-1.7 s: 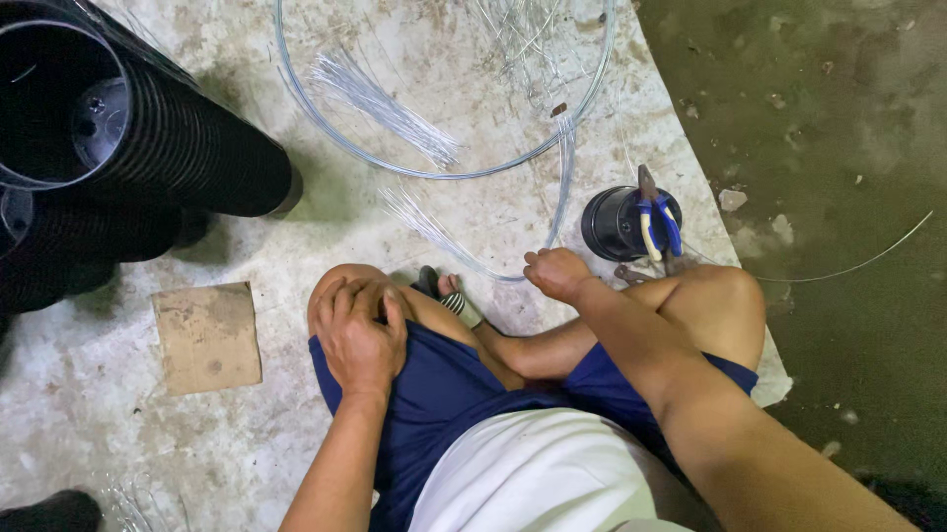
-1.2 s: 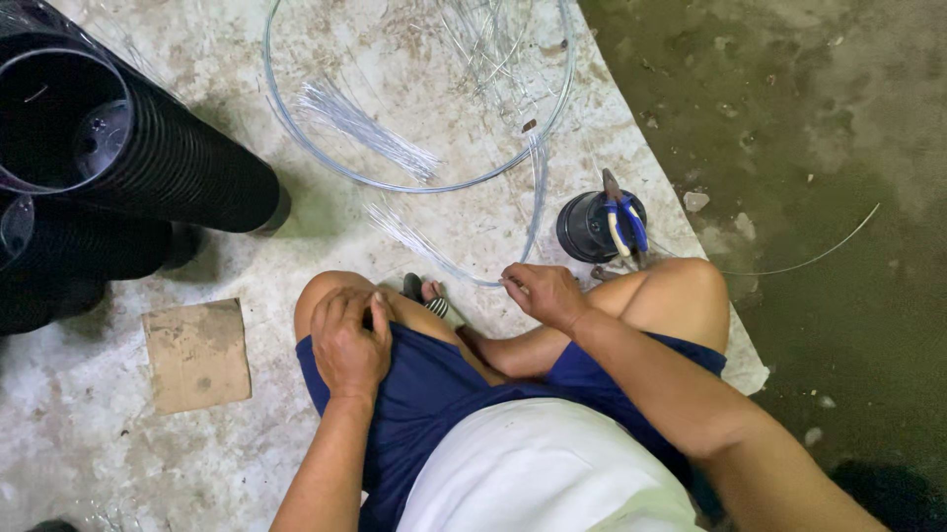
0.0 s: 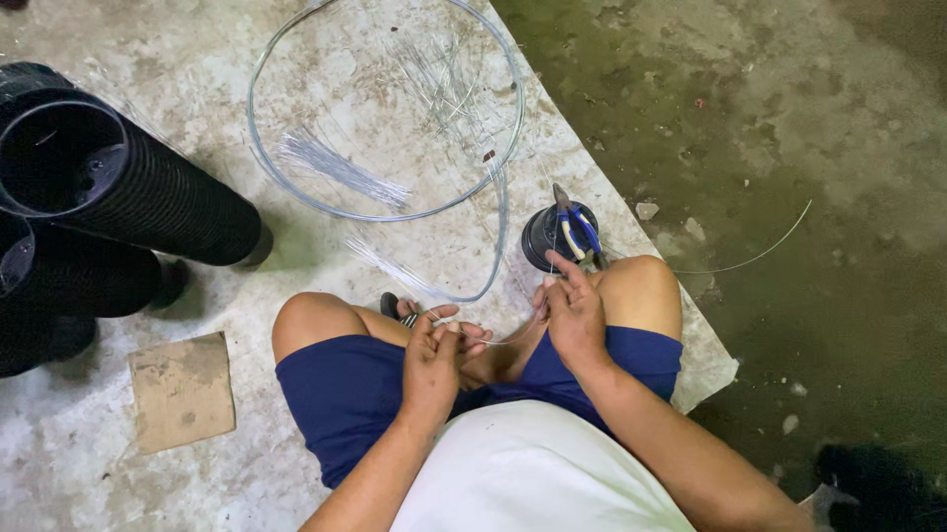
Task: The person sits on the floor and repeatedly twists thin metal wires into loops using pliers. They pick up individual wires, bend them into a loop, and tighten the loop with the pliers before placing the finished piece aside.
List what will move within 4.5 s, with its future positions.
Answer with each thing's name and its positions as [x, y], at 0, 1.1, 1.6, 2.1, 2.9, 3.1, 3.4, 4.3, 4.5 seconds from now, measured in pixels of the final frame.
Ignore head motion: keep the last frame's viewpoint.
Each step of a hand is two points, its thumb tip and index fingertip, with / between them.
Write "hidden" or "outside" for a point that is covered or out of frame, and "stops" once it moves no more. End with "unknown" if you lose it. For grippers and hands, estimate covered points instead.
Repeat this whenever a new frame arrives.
long thin metal wire: [506, 340] [504, 404] [498, 412] [464, 413] [452, 385] [448, 393] [448, 393] [462, 349] [456, 375]
left hand: [453, 322]/[456, 308] [379, 264]/[399, 256] [372, 251]/[384, 231] [401, 245]/[409, 227] [485, 292]/[495, 278] [484, 290]/[502, 283] [484, 291]/[496, 288] [459, 280]/[472, 275] [383, 258]/[404, 253]
right hand: [547, 282]/[547, 258] [526, 333]/[519, 314] [513, 347]/[505, 330] [491, 336]/[484, 319] [504, 263]/[498, 266] [508, 267]/[498, 272] [494, 271]/[495, 252] [472, 278]/[479, 246] [450, 323]/[444, 291]

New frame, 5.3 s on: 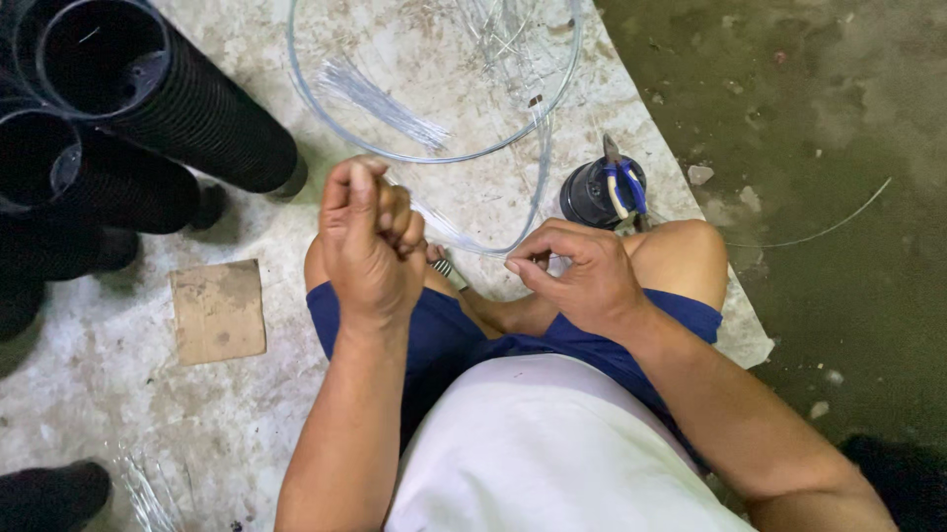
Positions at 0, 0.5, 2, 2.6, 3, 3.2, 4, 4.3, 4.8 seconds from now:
long thin metal wire: [466, 251] [477, 264] [460, 296] [442, 308] [440, 307] [439, 307] [480, 293] [472, 287] [464, 283]
left hand: [358, 177]/[377, 177] [285, 219]/[311, 228] [538, 293]/[535, 278] [526, 285]/[528, 284] [520, 287]/[520, 282] [519, 286]/[519, 283] [527, 301]/[514, 318] [510, 298]/[499, 298] [519, 312]/[510, 311]
right hand: [515, 268]/[515, 260] [619, 276]/[639, 267] [548, 294]/[547, 291] [549, 297]/[539, 293] [543, 292]/[540, 296] [542, 294]/[540, 297] [541, 316]/[543, 305] [541, 308]/[528, 290] [540, 315]/[538, 321]

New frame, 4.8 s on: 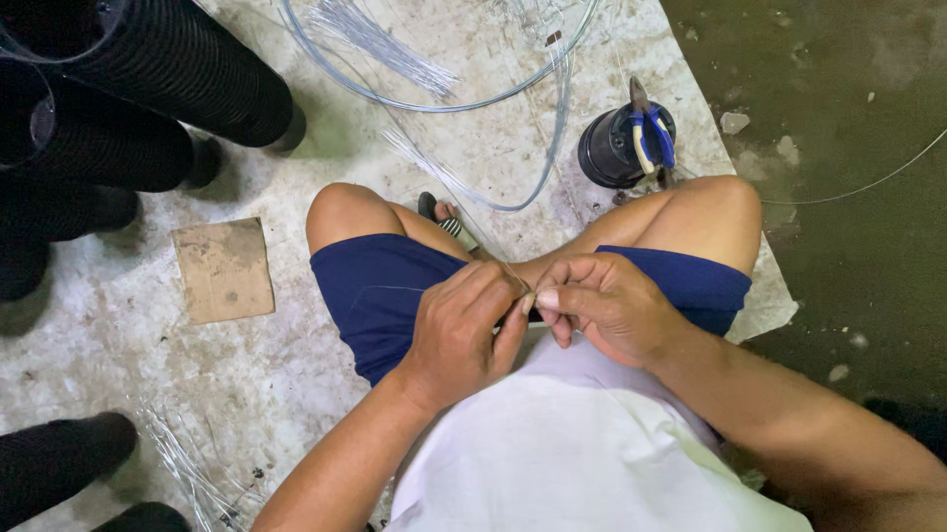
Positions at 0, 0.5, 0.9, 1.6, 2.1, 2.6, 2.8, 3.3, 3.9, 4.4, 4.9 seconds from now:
long thin metal wire: [466, 266] [502, 252] [494, 259] [519, 267] [495, 282] [470, 308] [492, 320] [567, 259] [386, 256] [352, 229] [346, 223]
left hand: [525, 302]/[515, 302] [523, 283]/[518, 304] [517, 306]/[506, 303] [524, 298]/[508, 319] [531, 294]/[532, 268] [541, 344]/[548, 328] [526, 342]/[521, 327] [378, 300]/[371, 294] [415, 257]/[423, 221] [390, 206]/[387, 195] [386, 202]/[383, 194]
right hand: [550, 297]/[547, 303] [544, 302]/[538, 290] [549, 297]/[541, 298] [543, 303]/[554, 297] [560, 291]/[566, 284] [618, 334]/[632, 342] [654, 319]/[676, 333] [866, 188]/[866, 225] [469, 225]/[467, 231] [483, 139]/[472, 127] [498, 153]/[495, 151]

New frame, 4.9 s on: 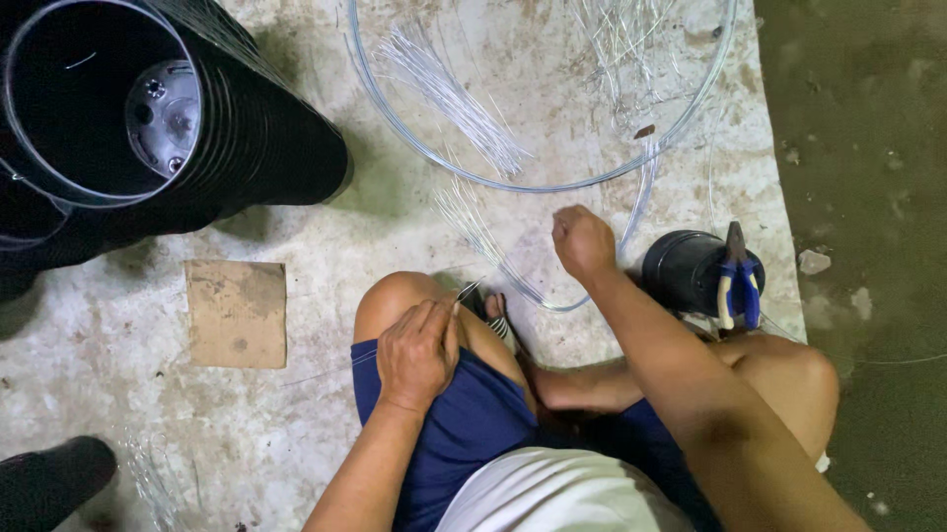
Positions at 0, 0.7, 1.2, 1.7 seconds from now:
long thin metal wire: [407, 328] [509, 416] [539, 515] outside
short thin metal wire: [556, 219] [644, 416] [683, 451] [722, 458]
left hand: [455, 309]/[453, 299] [612, 404]/[626, 385] [685, 477]/[688, 464] [678, 505]/[701, 481]
right hand: [561, 226]/[558, 222] [673, 452]/[663, 435] [693, 447]/[682, 430] [699, 459]/[696, 449]

